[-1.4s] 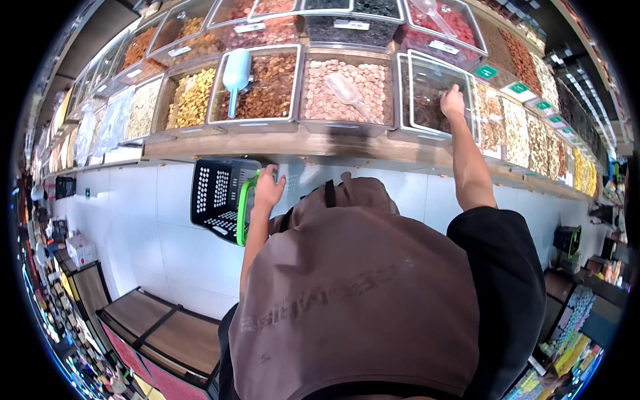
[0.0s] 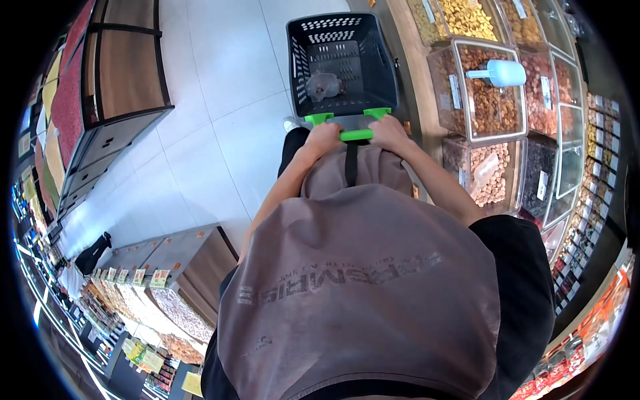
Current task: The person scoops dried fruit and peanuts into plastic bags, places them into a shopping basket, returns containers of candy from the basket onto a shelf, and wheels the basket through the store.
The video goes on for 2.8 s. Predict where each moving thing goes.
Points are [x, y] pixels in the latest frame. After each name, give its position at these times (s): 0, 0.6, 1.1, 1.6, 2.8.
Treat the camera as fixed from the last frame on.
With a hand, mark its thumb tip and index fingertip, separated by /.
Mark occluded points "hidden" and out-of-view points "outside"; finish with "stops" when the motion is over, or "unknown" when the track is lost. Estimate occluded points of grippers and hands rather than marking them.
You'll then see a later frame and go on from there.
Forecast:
black shopping basket with green handle: [341, 68] [326, 48] [330, 31] [332, 5] outside
left hand: [341, 139]/[339, 136] [325, 118]/[332, 107] [336, 96]/[331, 91] [326, 56]/[325, 55] outside
right hand: [375, 136]/[376, 134] [366, 109]/[377, 97] [372, 89]/[376, 84] [367, 45]/[368, 45] outside

